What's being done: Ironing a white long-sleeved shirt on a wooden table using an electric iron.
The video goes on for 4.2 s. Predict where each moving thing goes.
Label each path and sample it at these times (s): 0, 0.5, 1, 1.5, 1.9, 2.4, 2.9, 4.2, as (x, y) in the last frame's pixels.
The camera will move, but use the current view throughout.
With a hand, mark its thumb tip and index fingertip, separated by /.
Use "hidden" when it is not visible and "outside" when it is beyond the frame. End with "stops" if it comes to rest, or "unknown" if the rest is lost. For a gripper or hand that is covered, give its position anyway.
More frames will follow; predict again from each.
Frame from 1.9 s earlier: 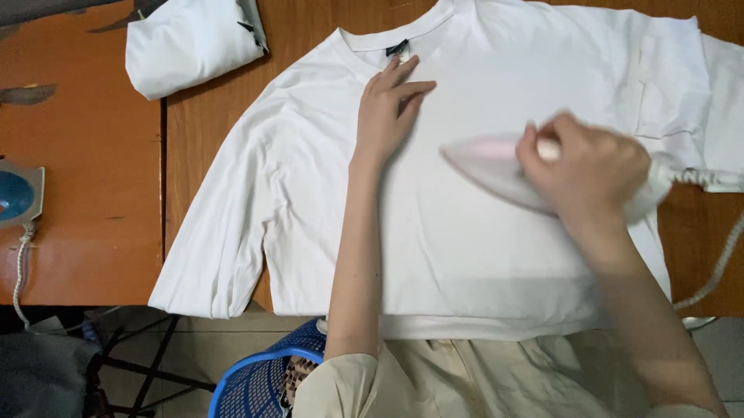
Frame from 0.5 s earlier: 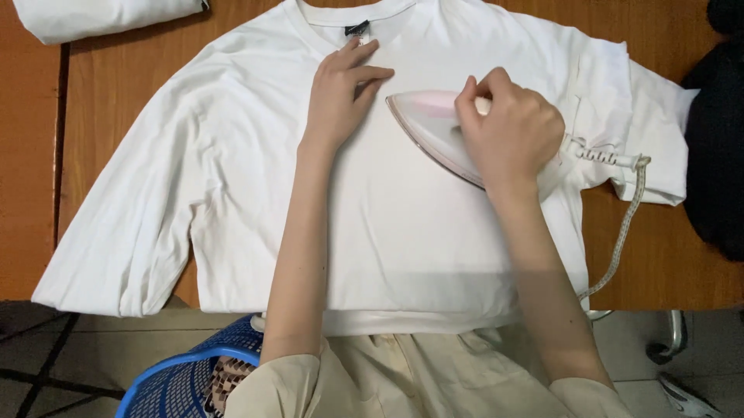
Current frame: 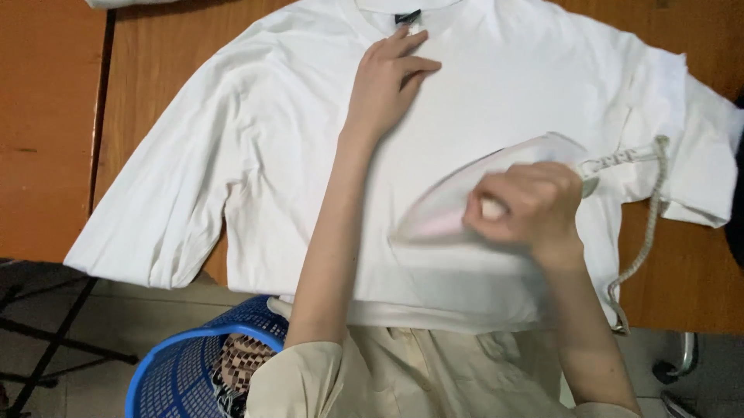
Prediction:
pink and white electric iron: (498, 195) (466, 208) (484, 165) (484, 228) (529, 187) (558, 62) (554, 121) (521, 198)
right hand: (478, 188)/(480, 202) (450, 203)/(460, 221) (475, 111)/(482, 132) (469, 224)/(477, 247) (528, 158)/(531, 174) outside/(607, 13) (577, 64)/(580, 78) (528, 167)/(527, 187)

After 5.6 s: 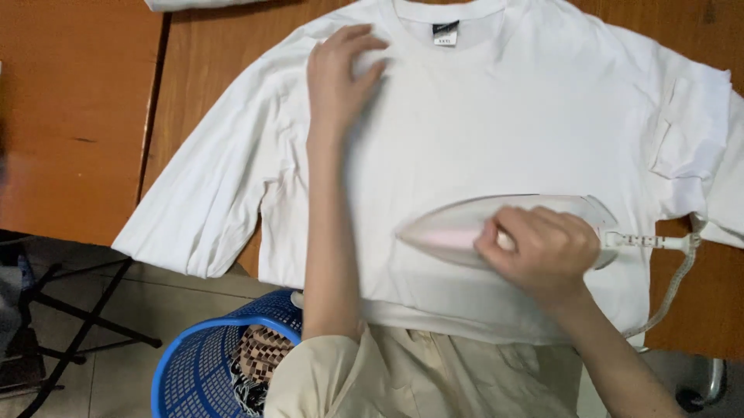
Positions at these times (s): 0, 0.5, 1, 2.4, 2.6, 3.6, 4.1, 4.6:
pink and white electric iron: (509, 232) (486, 110) (462, 188) (395, 129) (394, 169) (375, 178) (365, 184) (367, 201)
left hand: (384, 68)/(390, 50) (323, 81)/(319, 52) (315, 78)/(320, 50) (282, 95)/(304, 63) (279, 94)/(305, 65) (270, 82)/(279, 51) stops
right hand: (495, 213)/(496, 231) (486, 52)/(494, 63) (438, 170)/(443, 182) (368, 81)/(385, 91) (364, 155)/(376, 164) (340, 165)/(352, 181) (330, 175)/(343, 189) (332, 190)/(344, 207)

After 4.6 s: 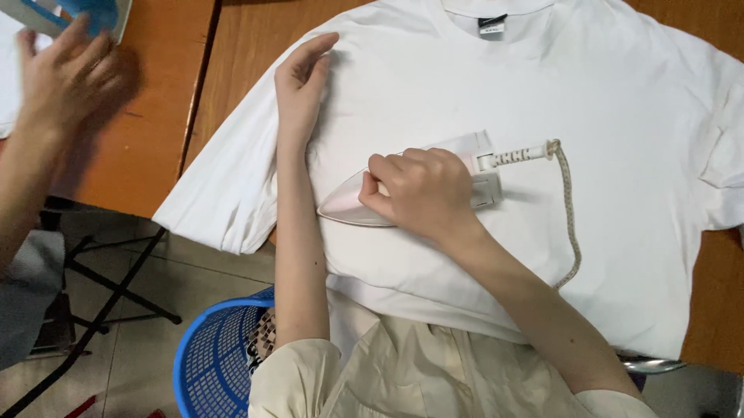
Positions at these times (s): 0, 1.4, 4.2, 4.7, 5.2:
pink and white electric iron: (413, 186) (455, 157) outside stops
left hand: (323, 62)/(335, 36) (331, 67)/(345, 43) (349, 67)/(368, 56) (349, 67)/(369, 56) (384, 82)/(383, 51)
right hand: (379, 173)/(390, 190) (430, 134)/(440, 145) unknown

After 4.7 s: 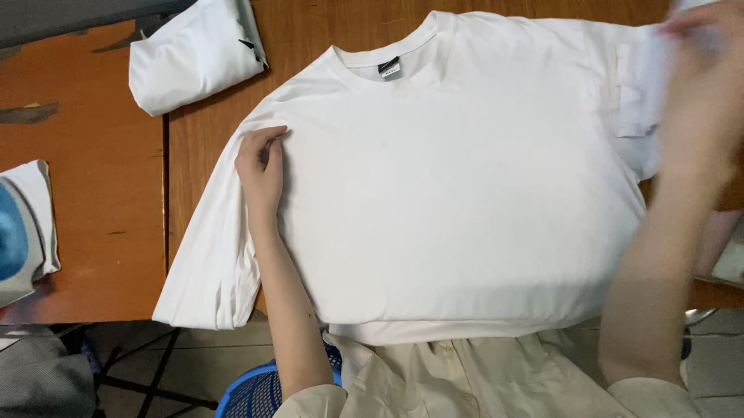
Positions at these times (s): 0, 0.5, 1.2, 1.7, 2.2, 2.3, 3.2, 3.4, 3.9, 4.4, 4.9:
white long-sleeved shirt: (448, 188) (442, 190) (465, 166) (496, 151) (490, 151) (492, 153) (507, 155) stops
left hand: (273, 144)/(286, 130) (305, 146)/(296, 122) (363, 116)/(340, 84) (391, 107)/(384, 76) (241, 257)/(236, 258) (235, 259)/(229, 263) (183, 208)/(182, 210) (175, 205)/(176, 209) (239, 195)/(226, 197) (277, 167)/(271, 168) (267, 141)/(263, 145)
right hand: (661, 53)/(650, 45) (502, 112)/(550, 85) (539, 71)/(586, 31) (593, 34)/outside unknown

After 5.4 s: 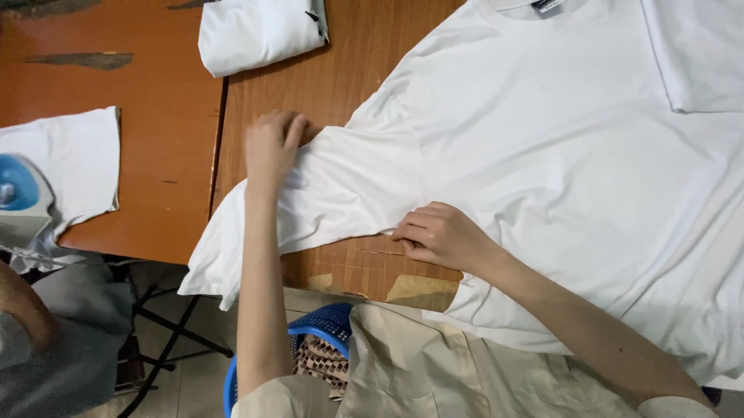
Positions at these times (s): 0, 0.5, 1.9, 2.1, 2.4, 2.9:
white long-sleeved shirt: (558, 166) (562, 167) (567, 178) stops
left hand: (311, 116)/(303, 120) (366, 80)/(359, 86) (194, 240)/(195, 238) (220, 250)/(213, 243) (222, 277)/(212, 280) (217, 292)/(236, 280)
right hand: (404, 238)/(402, 239) (408, 235)/(397, 238) (419, 232)/(423, 239) (418, 238)/(420, 243) (411, 221)/(407, 214) (407, 222)/(406, 212)

